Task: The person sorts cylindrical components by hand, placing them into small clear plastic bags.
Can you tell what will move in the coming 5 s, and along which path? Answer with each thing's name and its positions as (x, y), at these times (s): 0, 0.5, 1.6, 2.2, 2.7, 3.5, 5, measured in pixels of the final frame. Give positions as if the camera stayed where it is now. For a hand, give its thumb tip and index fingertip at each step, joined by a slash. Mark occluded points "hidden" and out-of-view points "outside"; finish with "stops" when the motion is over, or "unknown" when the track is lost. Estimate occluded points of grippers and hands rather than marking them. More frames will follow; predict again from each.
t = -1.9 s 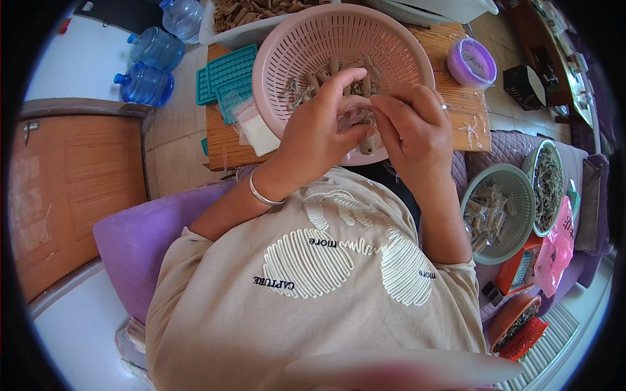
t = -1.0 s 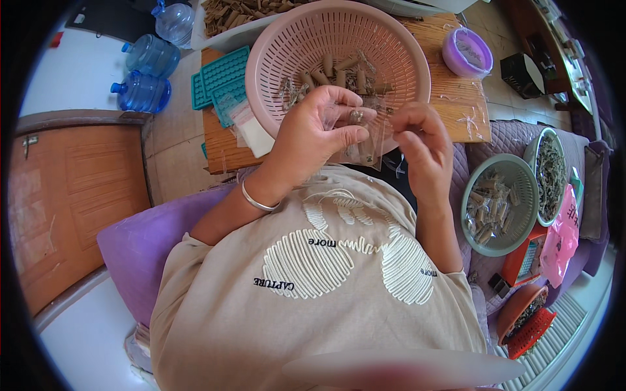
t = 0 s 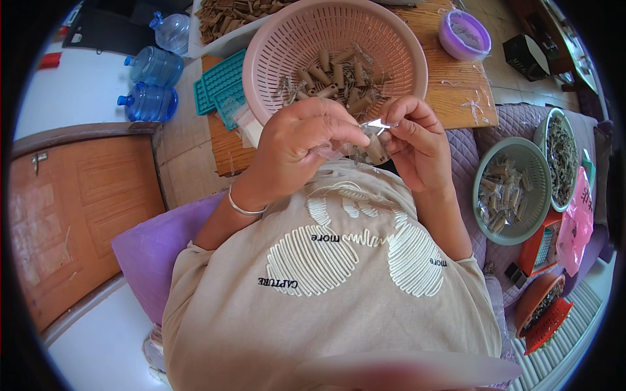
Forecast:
small clear plastic bag: (370, 143) (494, 176) hidden hidden hidden hidden hidden
small clear plastic bag: hidden (326, 125) (343, 104) (354, 97) (326, 74) (295, 41) (299, 36)
tan cylindrical component: hidden hidden hidden hidden (367, 76) (370, 45) (327, 81)
small clear plastic bag: hidden hidden hidden hidden hidden (278, 74) (256, 78)
left hand: (344, 146)/(359, 140) (348, 98)/(353, 88) (323, 96)/(314, 71) (337, 112)/(333, 84) (313, 102)/(317, 90) (307, 68)/(302, 57) (293, 72)/(289, 55)
right hand: (399, 117)/(397, 113) (504, 164)/(514, 151) (362, 106)/(376, 87) (366, 113)/(393, 89) (386, 76)/(391, 59) (384, 55)/(377, 42) (373, 103)/(378, 96)

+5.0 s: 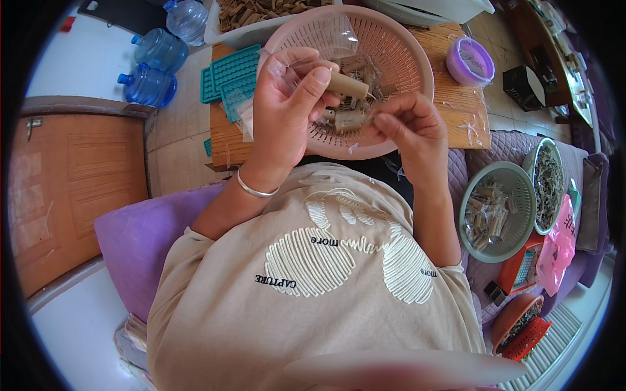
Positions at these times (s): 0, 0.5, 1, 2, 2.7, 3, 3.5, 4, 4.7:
small clear plastic bag: (331, 39) (341, 43) (357, 59) (356, 78) (355, 104) (358, 103) (361, 104) (367, 102) (358, 101)
tan cylindrical component: (346, 86) (356, 93) (368, 103) (364, 89) (370, 99) (366, 99) (368, 101) (373, 101) (360, 97)
small clear plastic bag: (282, 71) (304, 79) hidden hidden hidden hidden hidden hidden hidden
left hand: (320, 72)/(317, 55) (337, 80)/(324, 57) (350, 87)/(344, 76) (351, 109)/(349, 100) (356, 119)/(359, 84) (365, 126)/(354, 87) (369, 123)/(361, 84) (369, 115)/(362, 79) (366, 119)/(349, 70)
right hand: (386, 113)/(391, 108) (398, 115)/(400, 104) (382, 105)/(390, 93) (380, 101)/(380, 83) (376, 108)/(374, 91) (376, 108)/(379, 87) (387, 101)/(376, 85) (391, 93)/(380, 84) (389, 94)/(368, 68)

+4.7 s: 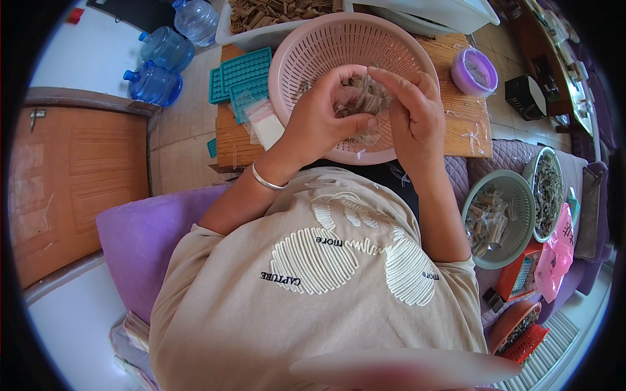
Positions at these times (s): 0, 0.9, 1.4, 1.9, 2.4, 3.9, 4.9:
small clear plastic bag: (368, 108) (364, 126) (366, 143) (376, 131) (372, 142) (498, 202) hidden
tan cylindrical component: (370, 104) (365, 121) (366, 140) (373, 132) (369, 145) hidden hidden
small clear plastic bag: hidden hidden hidden hidden hidden (376, 124) (387, 108)
left hand: (376, 125)/(360, 77) (369, 126)/(368, 101) (374, 158)/(381, 131) (378, 133)/(373, 107) (370, 122)/(367, 114) (380, 105)/(397, 101) (377, 131)/(362, 82)
right hand: (398, 102)/(379, 75) (394, 104)/(388, 94) (433, 89)/(435, 88) (400, 128)/(402, 126) (395, 130)/(403, 117) (481, 187)/(494, 180) (388, 123)/(407, 105)

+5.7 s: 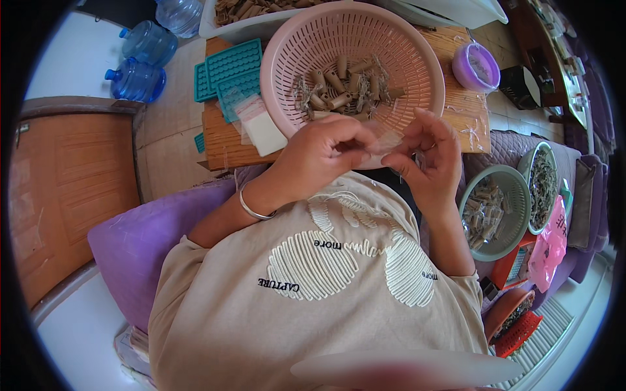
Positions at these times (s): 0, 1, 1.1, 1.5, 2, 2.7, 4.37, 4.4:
small clear plastic bag: (377, 144) (347, 45) (367, 49) (375, 67) (387, 73) (367, 76) (368, 122) (368, 122)
tan cylindrical component: (394, 94) (398, 95) (401, 105) (399, 104) (413, 132) (430, 114) (375, 117) (375, 118)
left hand: (360, 162)/(371, 148) (376, 101)/(347, 63) (389, 102)/(363, 66) (378, 98)/(367, 77) (379, 109)/(370, 86) (360, 97)/(350, 89) (377, 133)/(376, 92) (378, 133)/(374, 91)
right hand: (383, 160)/(413, 112) (406, 103)/(401, 88) (402, 113)/(398, 98) (403, 120)/(404, 101) (400, 144)/(406, 128) (427, 129)/(442, 124) (393, 121)/(390, 107) (393, 120)/(390, 107)

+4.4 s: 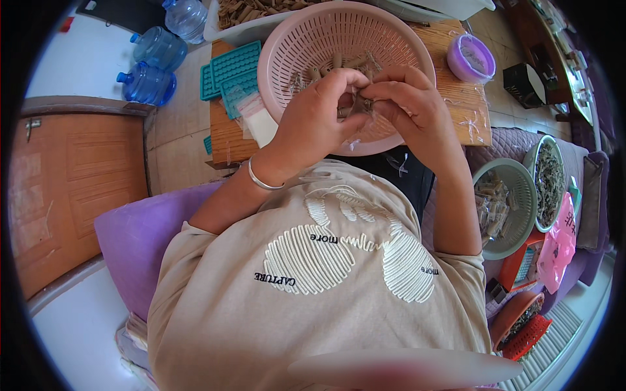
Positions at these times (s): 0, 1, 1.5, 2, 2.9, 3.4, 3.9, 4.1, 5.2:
small clear plastic bag: (356, 109) (364, 116) (367, 113) (366, 120) (360, 124) (361, 137) (372, 131) (372, 135) (379, 154)
tan cylindrical component: (362, 105) (362, 113) (362, 117) (360, 127) (358, 118) (357, 135) (364, 136) (367, 138) (369, 160)
left hand: (367, 121)/(361, 80) (363, 123)/(360, 71) (361, 120)/(358, 70) (358, 114)/(367, 105) (368, 134)/(356, 69) (369, 138)/(356, 86) (368, 124)/(366, 104) (360, 119)/(361, 109) (355, 143)/(360, 144)
right hand: (380, 106)/(375, 93) (396, 87)/(402, 77) (386, 98)/(389, 84) (379, 90)/(382, 79) (377, 105)/(380, 95) (438, 99)/(440, 95) (387, 125)/(395, 121) (390, 129)/(399, 120) (425, 122)/(418, 118)

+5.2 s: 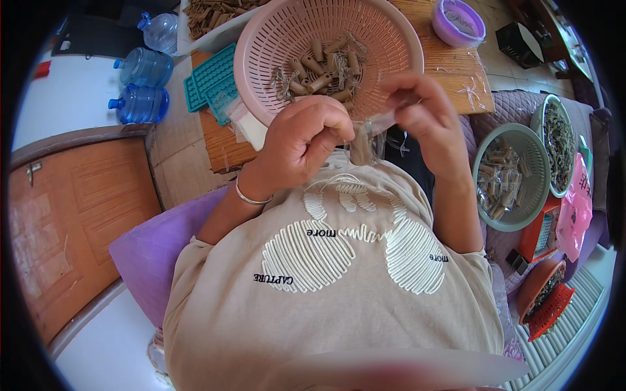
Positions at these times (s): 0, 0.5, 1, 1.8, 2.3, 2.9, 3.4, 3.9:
few small clear plastic bags: hidden (244, 124) (256, 120) (241, 131) (279, 124) (345, 102) (333, 119) (296, 92)
left hand: (342, 131)/(346, 132) (230, 128)/(229, 121) (265, 125)/(238, 123) (244, 143)/(222, 138) (249, 139)/(228, 89) (297, 127)/(299, 99) (312, 141)/(323, 121) (286, 123)/(289, 117)
right hand: (415, 97)/(407, 93) (531, 175)/(530, 172) (519, 60)/(525, 50) (255, 183)/(255, 139) (303, 122)/(305, 97) (344, 112)/(352, 82) (346, 140)/(339, 93) (353, 34)/(341, 26)

